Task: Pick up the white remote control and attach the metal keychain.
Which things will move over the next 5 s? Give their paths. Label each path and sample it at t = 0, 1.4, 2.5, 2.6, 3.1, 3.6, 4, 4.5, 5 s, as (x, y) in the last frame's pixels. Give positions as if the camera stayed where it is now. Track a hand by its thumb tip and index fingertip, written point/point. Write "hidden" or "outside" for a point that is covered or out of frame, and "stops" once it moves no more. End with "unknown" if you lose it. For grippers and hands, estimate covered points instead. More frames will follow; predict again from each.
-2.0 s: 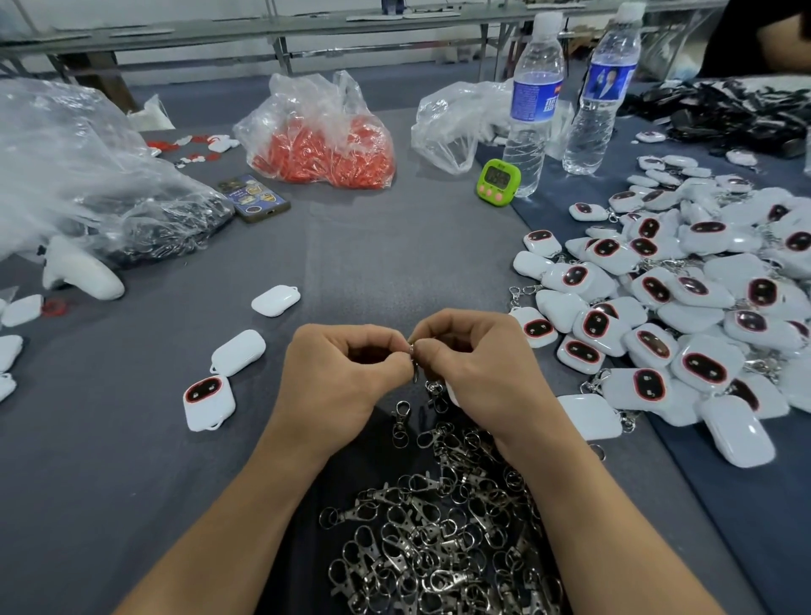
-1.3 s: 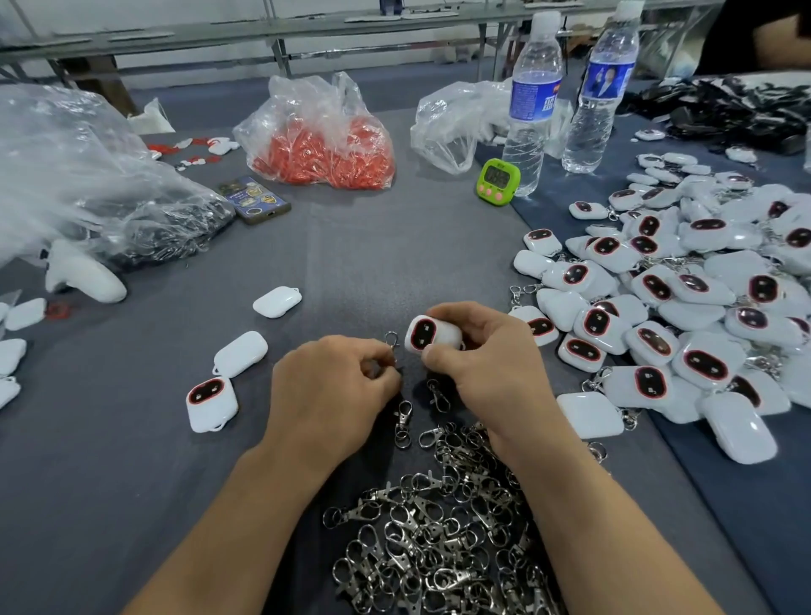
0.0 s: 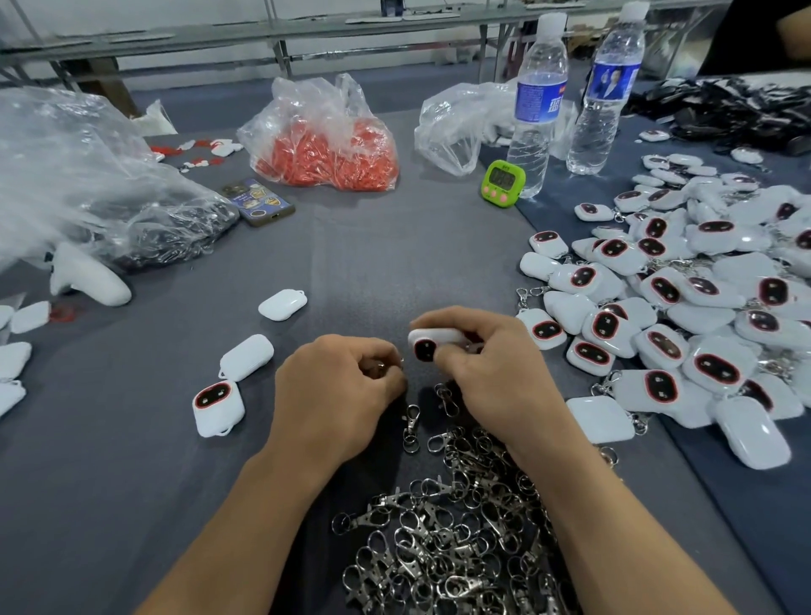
white remote control with black and red button panel: (437, 342) (450, 339) (457, 344) (458, 344) (461, 342) (455, 342) (442, 333) (435, 355) (444, 344)
metal keychain clasp with ring: (390, 364) (416, 384) (420, 366) (420, 368) (423, 367) (416, 365) (404, 367) (405, 374) (416, 360)
left hand: (402, 373)/(405, 356) (425, 388)/(436, 365) (413, 351)/(423, 333) (414, 352)/(421, 334) (416, 362)/(425, 354) (404, 363)/(413, 359) (405, 375)/(405, 374) (408, 378)/(414, 369) (410, 360)/(423, 340)
right hand: (429, 350)/(411, 331) (447, 347)/(447, 322) (423, 349)/(422, 354) (424, 350)/(423, 354) (426, 354)/(423, 357) (419, 349)/(415, 344) (444, 335)/(437, 314) (436, 352)/(428, 341) (447, 349)/(440, 329)

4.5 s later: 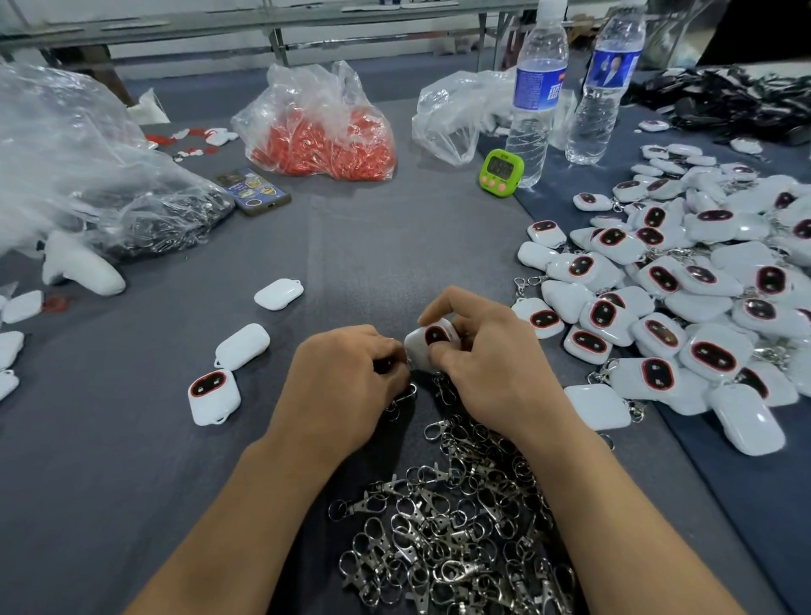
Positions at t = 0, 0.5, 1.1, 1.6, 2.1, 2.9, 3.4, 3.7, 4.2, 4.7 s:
white remote control with black and red button panel: (432, 344) (441, 333) (441, 326) (433, 335) (440, 320) (441, 320) (432, 328) (430, 336) (692, 244) hidden
white remote control with black and red button panel: (242, 346) (242, 346) (242, 346) (242, 346) (242, 346) (242, 346) (242, 346) (242, 346) (298, 344) (354, 342)
white remote control with plain back: (279, 294) (279, 294) (279, 294) (279, 294) (279, 294) (279, 294) (279, 294) (279, 294) (279, 291) (307, 280)
metal keychain clasp with ring: (402, 363) (413, 348) (411, 332) (406, 350) (412, 344) (413, 345) (406, 341) (394, 345) hidden hidden
left hand: (405, 367)/(411, 358) (407, 348)/(420, 328) (416, 340)/(422, 330) (400, 351)/(396, 369) (413, 327)/(427, 333) (418, 328)/(431, 346) (414, 335)/(420, 353) (388, 338)/(383, 369) (325, 327)/(280, 291) (355, 348)/(373, 308)
right hand: (434, 341)/(425, 329) (444, 337)/(437, 317) (445, 324)/(434, 310) (435, 332)/(425, 318) (443, 321)/(432, 301) (444, 321)/(429, 300) (440, 324)/(423, 311) (426, 346)/(418, 326) (458, 314)/(458, 267) (432, 358)/(413, 331)

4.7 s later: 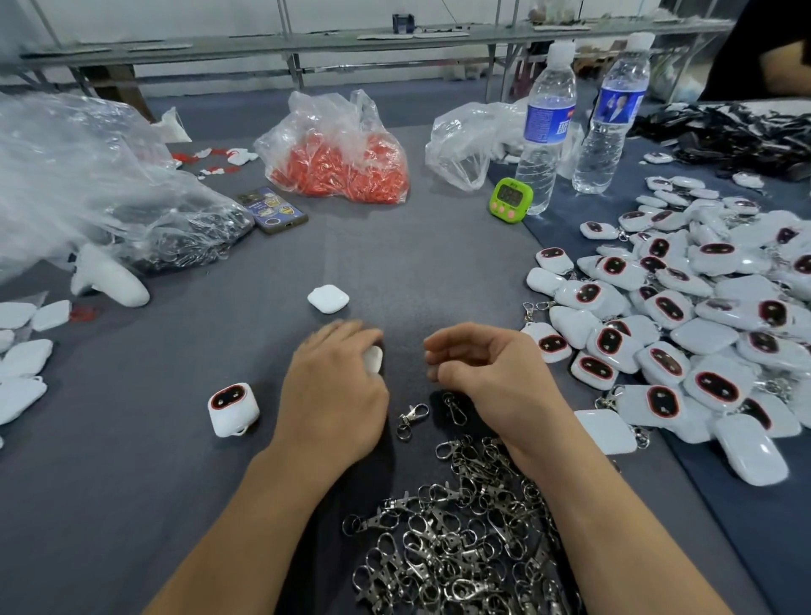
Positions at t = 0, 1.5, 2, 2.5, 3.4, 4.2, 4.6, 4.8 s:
white remote control with black and red button panel: (370, 360) (497, 342) (487, 348) (485, 346) (491, 344) (477, 352) stops
metal keychain clasp with ring: (412, 420) (412, 420) (422, 424) (431, 365) (414, 355) (428, 366) (432, 369) (433, 371)
left hand: (368, 365)/(387, 327) (438, 390)/(424, 378) (417, 421)/(425, 411) (431, 364)/(439, 346) (412, 354)/(424, 340) (419, 357)/(428, 352) (426, 364)/(433, 354) (429, 365)/(433, 356)
right hand: (443, 377)/(426, 352) (464, 372)/(477, 341) (464, 379)/(470, 351) (440, 360)/(439, 370) (440, 349)/(436, 345) (428, 359)/(427, 360) stops

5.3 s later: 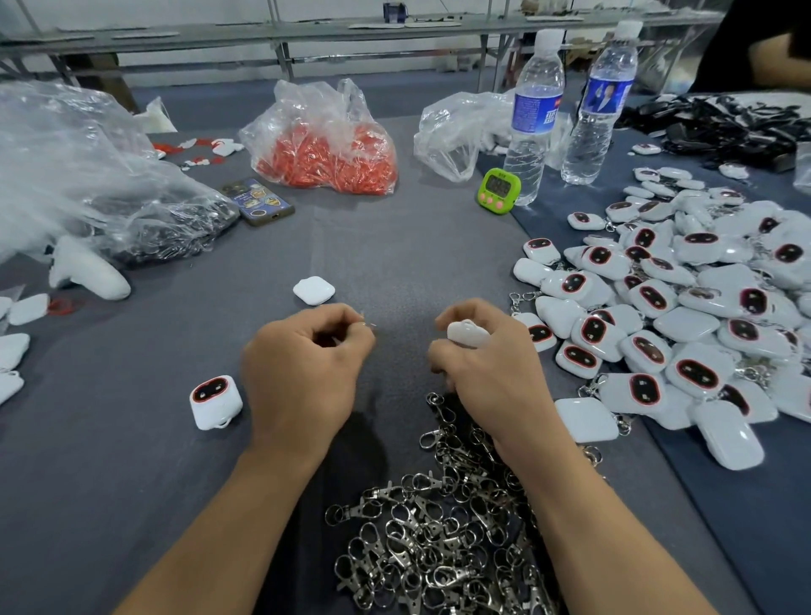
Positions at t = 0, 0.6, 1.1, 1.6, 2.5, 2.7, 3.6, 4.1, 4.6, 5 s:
white remote control with black and red button panel: (468, 335) (433, 348) (428, 356) (432, 345) (433, 340) (437, 326) (439, 318) (438, 334) (441, 329) (430, 337)
metal keychain clasp with ring: (365, 323) (405, 361) (398, 369) (397, 349) (405, 356) (420, 348) (420, 347) (411, 356) (417, 342) (418, 346)
left hand: (363, 328)/(365, 327) (404, 373)/(410, 366) (401, 374)/(396, 376) (397, 365)/(410, 346) (412, 355)/(410, 357) (419, 337)/(431, 322) (423, 328)/(434, 335) (417, 364)/(398, 387) (421, 346)/(426, 365) (404, 358)/(392, 393)
right hand: (429, 351)/(433, 334) (427, 352)/(434, 332) (421, 359)/(423, 345) (430, 360)/(428, 332) (437, 345)/(426, 323) (438, 333)/(427, 310) (444, 321)/(426, 299) (436, 340)/(423, 312) (446, 328)/(430, 312) (427, 338)/(418, 317)

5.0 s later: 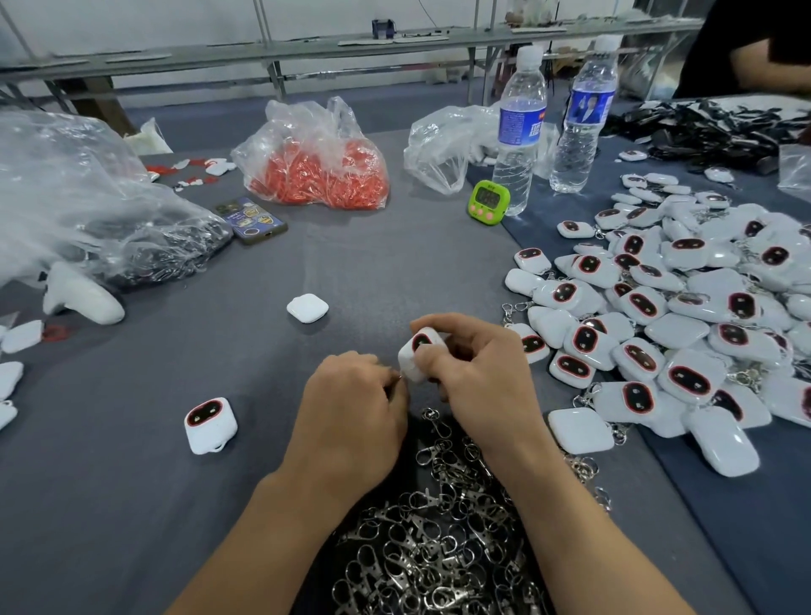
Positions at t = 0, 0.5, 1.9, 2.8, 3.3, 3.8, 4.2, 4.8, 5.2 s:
white remote control with black and red button panel: (422, 353) (433, 346) (756, 351) stops
white remote control with black and red button panel: (210, 425) (210, 425) hidden (411, 345) (453, 333) (455, 354) (463, 351) (459, 349) (457, 357)
metal keychain clasp with ring: (435, 422) (435, 422) (435, 422) (435, 422) (441, 416) (413, 374) (416, 377) (404, 362) (406, 358)
left hand: (397, 374)/(387, 410) (411, 355)/(421, 353) (262, 392)/(255, 379) (387, 347)/(376, 315) (431, 413)/(443, 406) (409, 374)/(417, 365) (415, 380)/(422, 373) (390, 340)/(401, 337) (400, 352)/(404, 361)
right hand: (420, 353)/(409, 333) (436, 343)/(421, 330) (448, 342)/(437, 312) (410, 356)/(402, 337) (440, 343)/(438, 323) (411, 382)/(419, 361) (417, 377)/(427, 354) (416, 374)/(425, 356) (404, 365)/(404, 357)

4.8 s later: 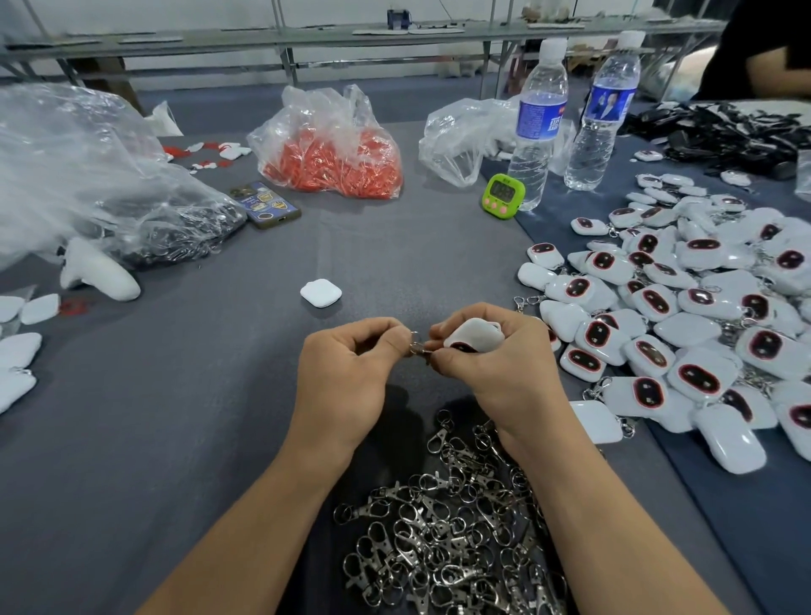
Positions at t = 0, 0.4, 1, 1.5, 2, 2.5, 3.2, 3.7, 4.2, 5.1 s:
white remote control with black and red button panel: (474, 337) (472, 344) (479, 343) (479, 344) (443, 336) (438, 358) (437, 357) (434, 364) (455, 344) (452, 338)
metal keychain clasp with ring: (419, 347) (422, 344) (425, 358) (427, 365) (403, 366) (410, 371) (409, 369) (416, 359) (424, 347) (420, 358)
left hand: (406, 325)/(418, 323) (415, 337)/(420, 346) (425, 358)/(428, 351) (423, 368)/(431, 361) (399, 382)/(394, 381) (414, 372)/(408, 373) (413, 373)/(410, 373) (405, 374)/(391, 389) (423, 351)/(431, 338) (423, 349)/(425, 353)
right hand: (430, 360)/(440, 342) (419, 351)/(419, 342) (424, 351)/(420, 347) (426, 359)/(422, 359) (434, 352)/(425, 332) (437, 356)/(422, 343) (435, 356)/(418, 340) (428, 360)/(414, 350) (457, 348)/(435, 332) (450, 339)/(434, 323)

